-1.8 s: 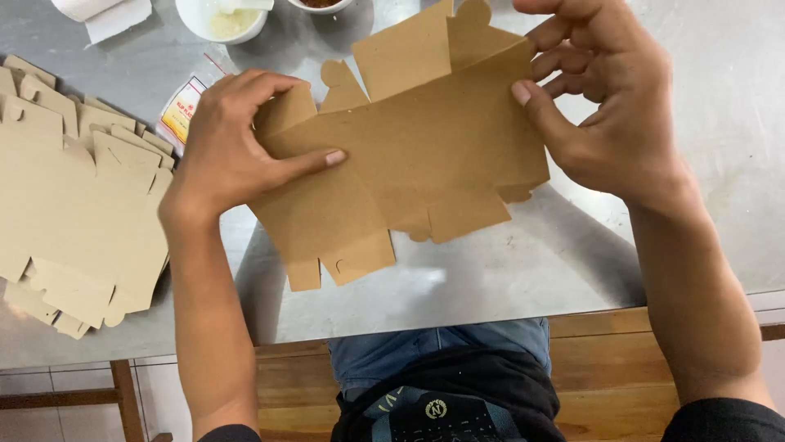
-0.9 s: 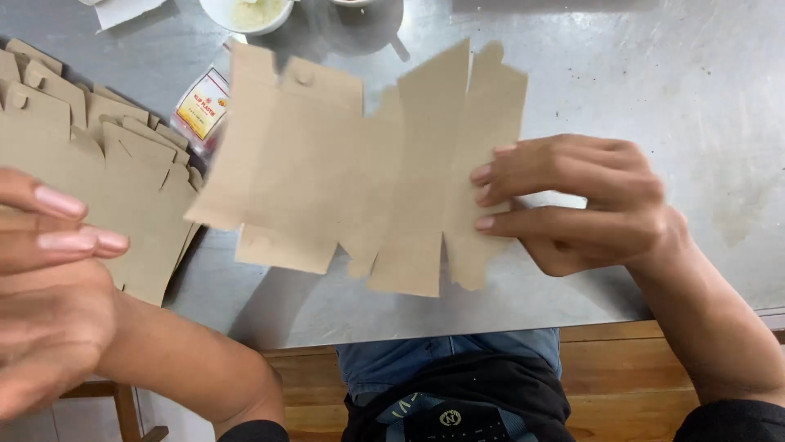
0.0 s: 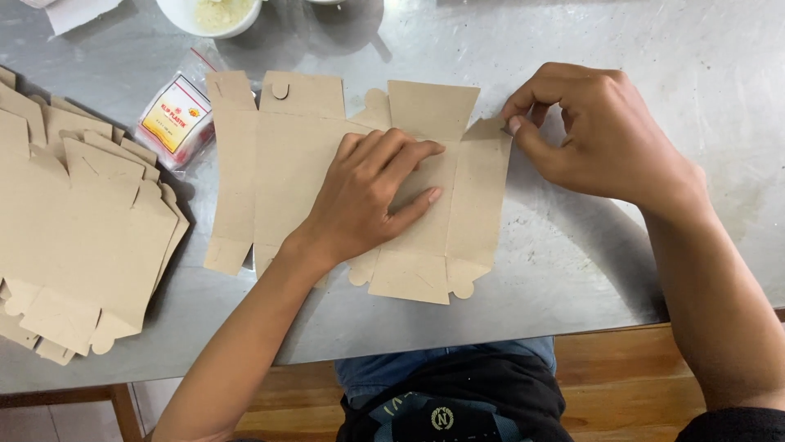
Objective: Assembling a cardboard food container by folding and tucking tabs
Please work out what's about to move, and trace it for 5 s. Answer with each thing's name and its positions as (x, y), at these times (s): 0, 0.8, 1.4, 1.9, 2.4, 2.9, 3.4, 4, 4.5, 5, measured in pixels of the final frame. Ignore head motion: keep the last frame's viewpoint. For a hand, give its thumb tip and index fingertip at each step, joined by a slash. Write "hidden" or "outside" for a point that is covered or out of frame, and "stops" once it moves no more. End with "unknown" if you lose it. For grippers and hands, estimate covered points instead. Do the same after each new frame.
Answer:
left hand: (438, 186)/(437, 153) (464, 228)/(479, 168) (464, 227)/(479, 169) (464, 230)/(477, 174) outside outside outside (462, 209)/(466, 188) (445, 302)/(471, 195) (458, 277)/(477, 169)
right hand: (520, 122)/(506, 122) (508, 153)/(513, 138) (472, 149)/(514, 139) (502, 151)/(535, 121) (525, 150)/(514, 148) (478, 157)/(511, 150) (504, 160)/(519, 153) (500, 156)/(518, 150) (477, 157)/(508, 143) (476, 132)/(497, 121)

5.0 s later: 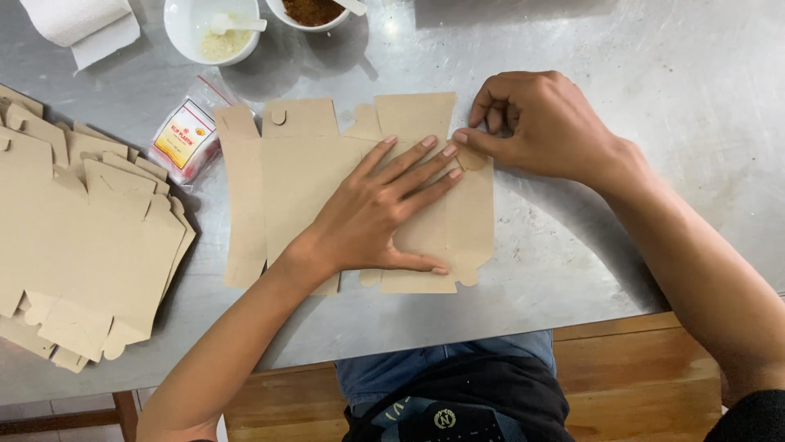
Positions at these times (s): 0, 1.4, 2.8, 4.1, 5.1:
left hand: (450, 275)/(461, 172) (467, 254)/(465, 163) (485, 229)/(464, 167) (474, 215)/(463, 166) (476, 220)/(464, 164)
right hand: (461, 139)/(480, 129) (476, 136)/(485, 140) (497, 250)/(430, 146) (461, 233)/(428, 142) (490, 240)/(437, 140)

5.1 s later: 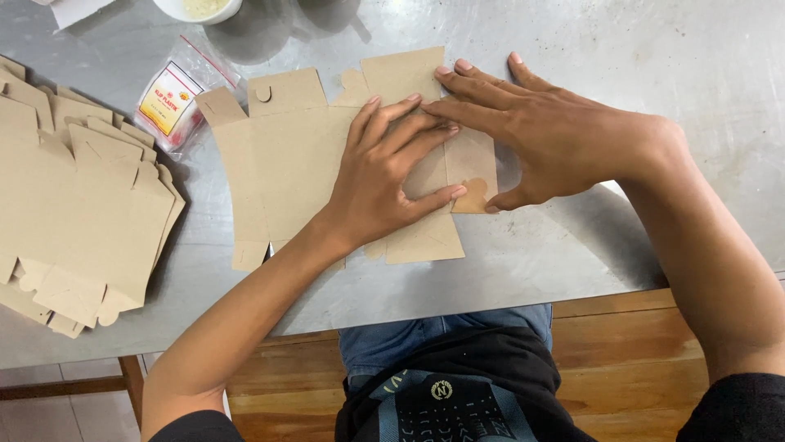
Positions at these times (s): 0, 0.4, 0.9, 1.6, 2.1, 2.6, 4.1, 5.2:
right hand: (480, 210)/(426, 103) (457, 210)/(419, 103) (454, 207)/(420, 104) (480, 210)/(425, 105) (460, 210)/(419, 100) (450, 202)/(417, 100) (448, 203)/(419, 90) (480, 210)/(429, 102)

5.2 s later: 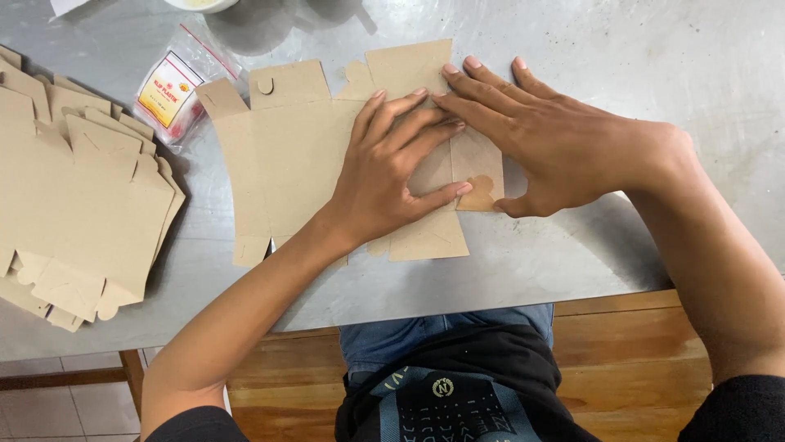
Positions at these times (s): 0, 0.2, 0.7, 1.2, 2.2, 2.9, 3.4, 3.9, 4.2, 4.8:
die-cut kraft cardboard box blank: (357, 160) (357, 159) (360, 163) (355, 165) (327, 169) (326, 165) (332, 160) stops
left hand: (472, 183)/(461, 125) (472, 184)/(460, 126) (468, 180)/(460, 133) (452, 160)/(456, 94) (402, 108)/(417, 63) (413, 135)/(411, 82) (419, 154)/(408, 78) (425, 202)/(405, 75) (426, 203)/(404, 74) (427, 191)/(403, 76)
right hand: (486, 207)/(436, 96) (485, 209)/(435, 93) (480, 174)/(479, 119) (495, 203)/(490, 197) (438, 247)/(428, 244) (449, 221)/(430, 223) (435, 181)/(420, 177) (448, 189)/(424, 174) (441, 198)/(419, 172) (408, 207)/(405, 162)

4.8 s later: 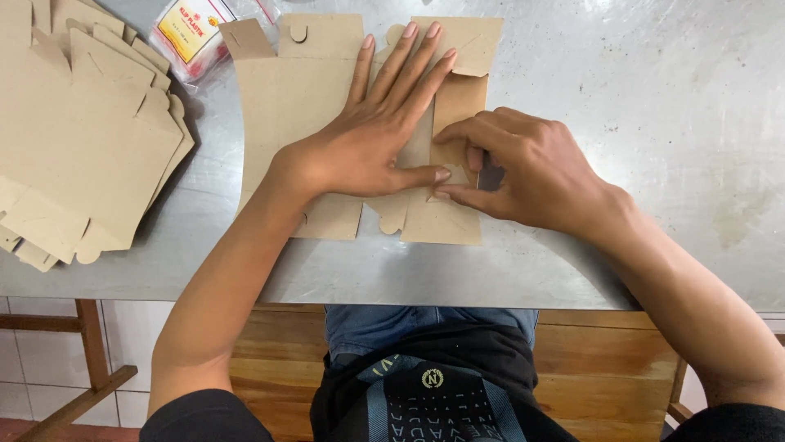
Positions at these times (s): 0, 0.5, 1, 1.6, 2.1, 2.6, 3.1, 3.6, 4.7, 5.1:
right hand: (435, 192)/(440, 144) (451, 191)/(453, 126) (475, 193)/(467, 119) (432, 194)/(444, 122) (453, 191)/(457, 120) (473, 192)/(469, 119) (454, 192)/(461, 116) (432, 193)/(450, 125) (462, 199)/(451, 199) (444, 202)/(432, 199)

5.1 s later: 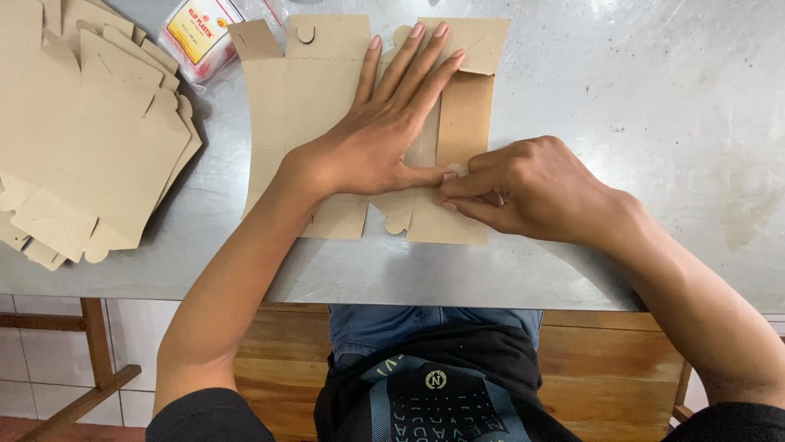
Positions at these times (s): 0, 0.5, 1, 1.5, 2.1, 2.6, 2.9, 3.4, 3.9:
die-cut kraft cardboard box blank: (367, 128) (372, 140) (397, 168) stops
left hand: (461, 175)/(460, 52) (464, 191)/(481, 88) (476, 244)/(491, 178) (475, 246)/(492, 176) stops
right hand: (450, 202)/(438, 200) (517, 122)/(514, 122) (521, 164)/(500, 85) (529, 177)/(500, 80) (496, 149)/(496, 79) (515, 165)/(500, 71) (527, 177)/(504, 72) (509, 161)/(497, 71) (503, 150)/(497, 72)

